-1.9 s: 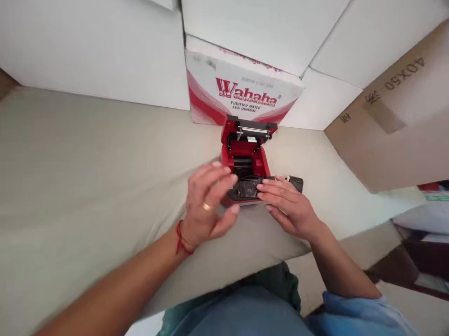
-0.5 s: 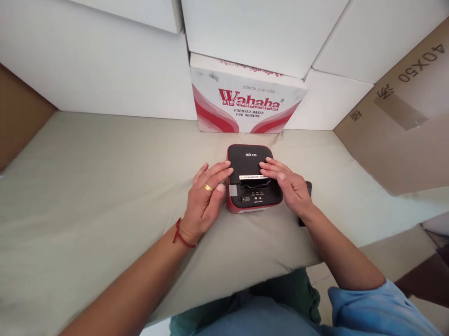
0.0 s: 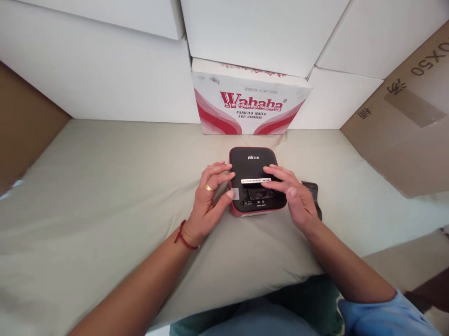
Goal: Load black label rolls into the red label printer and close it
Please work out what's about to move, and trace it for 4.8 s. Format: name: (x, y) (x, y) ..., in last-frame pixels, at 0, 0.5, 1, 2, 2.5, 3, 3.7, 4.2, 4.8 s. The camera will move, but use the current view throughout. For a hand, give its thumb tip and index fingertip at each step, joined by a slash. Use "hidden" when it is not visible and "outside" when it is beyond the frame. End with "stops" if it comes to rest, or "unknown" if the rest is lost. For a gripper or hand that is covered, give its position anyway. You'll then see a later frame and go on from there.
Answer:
red label printer with black lid: (255, 180) (255, 181) (253, 175) (256, 175) (254, 175) (255, 175) (252, 174) (251, 176) (252, 171)
black label roll: (249, 176) (249, 176) (251, 178) (283, 227) stops
black label roll: (311, 194) (311, 194) (311, 194) (311, 194) (308, 199) (285, 191) (251, 180) (250, 176) (250, 176)
left hand: (229, 191)/(236, 178) (233, 188)/(217, 152) (235, 190)/(228, 157) (236, 189)/(231, 157) (236, 190)/(231, 156) (236, 191)/(232, 157) (237, 191)/(233, 157) (234, 197)/(229, 171) (250, 212)/(274, 203)
right hand: (286, 190)/(259, 186) (279, 216)/(263, 203) (265, 170)/(255, 176) (298, 191)/(293, 191) (309, 188)/(303, 182) unknown

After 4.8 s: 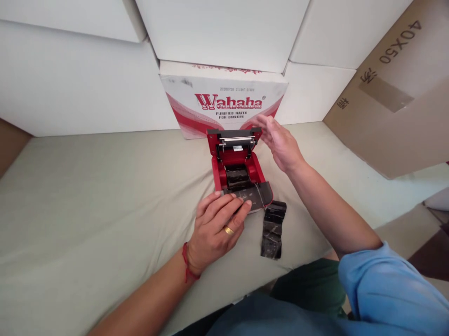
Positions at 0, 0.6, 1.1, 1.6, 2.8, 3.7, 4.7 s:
black label roll: (274, 225) (274, 225) (274, 225) (274, 225) (274, 225) (274, 225) (238, 174)
black label roll: (237, 176) (237, 176) hidden hidden (234, 183) (299, 196) (305, 196)
left hand: (238, 213)/(258, 202) (235, 213)/(253, 205) (207, 198)/(226, 181) (221, 199)/(198, 159) (220, 197)/(212, 165) stops
right hand: (267, 113)/(251, 118) (276, 170)/(252, 172) (273, 178)/(251, 179) (264, 222)/(250, 199) (231, 169)/(231, 172) (288, 187)/(282, 179) (238, 168)/(235, 166)

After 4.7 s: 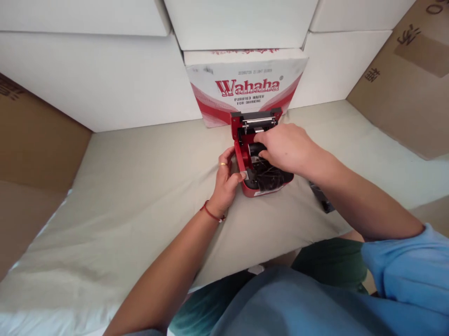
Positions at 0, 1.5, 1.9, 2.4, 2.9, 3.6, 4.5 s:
left hand: (245, 175)/(235, 148) (264, 193)/(281, 176) (264, 193)/(276, 180) (234, 177)/(246, 157) (240, 177)/(242, 160) (244, 170)/(226, 138) (245, 173)/(234, 146)
right hand: (258, 150)/(255, 148) (306, 114)/(289, 111) (296, 106)/(265, 130) (289, 159)/(266, 157) (286, 186)/(264, 177) (284, 191)/(270, 185) (261, 159)/(257, 158)

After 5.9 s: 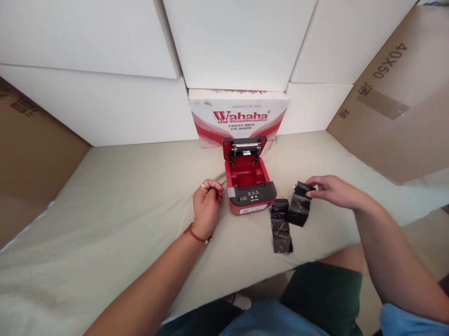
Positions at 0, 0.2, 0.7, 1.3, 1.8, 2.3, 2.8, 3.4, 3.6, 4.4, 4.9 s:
black label roll: (301, 200) (286, 193) (244, 174) (243, 176) (243, 176) (243, 176) (243, 176) (243, 176) (243, 176) (245, 180) (300, 196)
left hand: (218, 191)/(219, 187) (216, 186)/(217, 185) (243, 208)/(251, 190) (247, 210)/(262, 195) (248, 214)/(265, 200) (226, 197)/(231, 176) (229, 188)/(233, 178) (231, 190)/(215, 159) (232, 190)/(220, 160) (232, 190)/(227, 162) (231, 191)/(226, 162)

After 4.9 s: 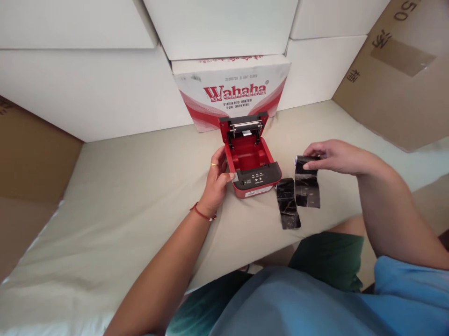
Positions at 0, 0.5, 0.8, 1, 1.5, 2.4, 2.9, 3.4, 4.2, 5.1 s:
black label roll: (287, 200) (287, 200) (289, 207) (296, 199) (243, 163) (248, 161) stops
black label roll: (307, 175) (314, 204) stops
left hand: (234, 176)/(225, 147) (234, 175)/(225, 147) (234, 175)/(226, 147) (234, 175)/(227, 147) (235, 175)/(227, 146) (230, 169)/(223, 150) (260, 195)/(270, 176) (259, 194)/(273, 177) (226, 178)/(241, 163) (237, 175)/(218, 141)
right hand: (301, 167)/(302, 164) (284, 178)/(278, 181) (287, 192)/(281, 188) (301, 196)/(290, 187) (249, 151)/(249, 154) (263, 196)/(250, 182) (277, 170)/(263, 166) (280, 110)/(254, 123) (282, 156)/(267, 164) (270, 185)/(259, 183)

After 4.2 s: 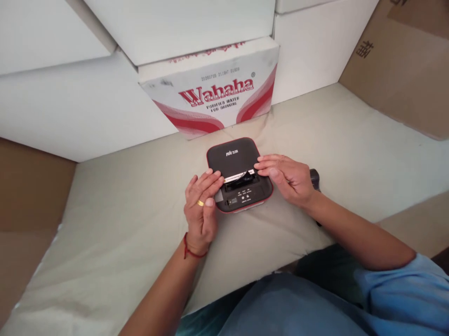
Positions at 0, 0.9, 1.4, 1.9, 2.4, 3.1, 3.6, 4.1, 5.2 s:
red label printer with black lid: (239, 174) (236, 173) (235, 166) (239, 165) (242, 163) (240, 164) (241, 165) (241, 160) (234, 175)
black label roll: (237, 171) (237, 171) (237, 171) (239, 172) (299, 193) (285, 213) stops
black label roll: (314, 179) (314, 179) (314, 179) (314, 179) (314, 186) (314, 191) (279, 180) (238, 166) (245, 188)
left hand: (209, 198)/(224, 179) (221, 192)/(200, 152) (222, 192)/(208, 150) (223, 194)/(210, 150) (223, 190)/(212, 148) (223, 187)/(212, 149) (220, 179)/(209, 151) (245, 206)/(247, 191) (244, 205)/(256, 200)
right hand: (270, 169)/(255, 177) (258, 204)/(247, 200) (244, 159)/(239, 167) (241, 165)/(240, 164) (295, 191)/(293, 183) (311, 177)/(303, 173) (287, 187)/(275, 167) (241, 159)/(238, 157) (258, 158)/(245, 168)

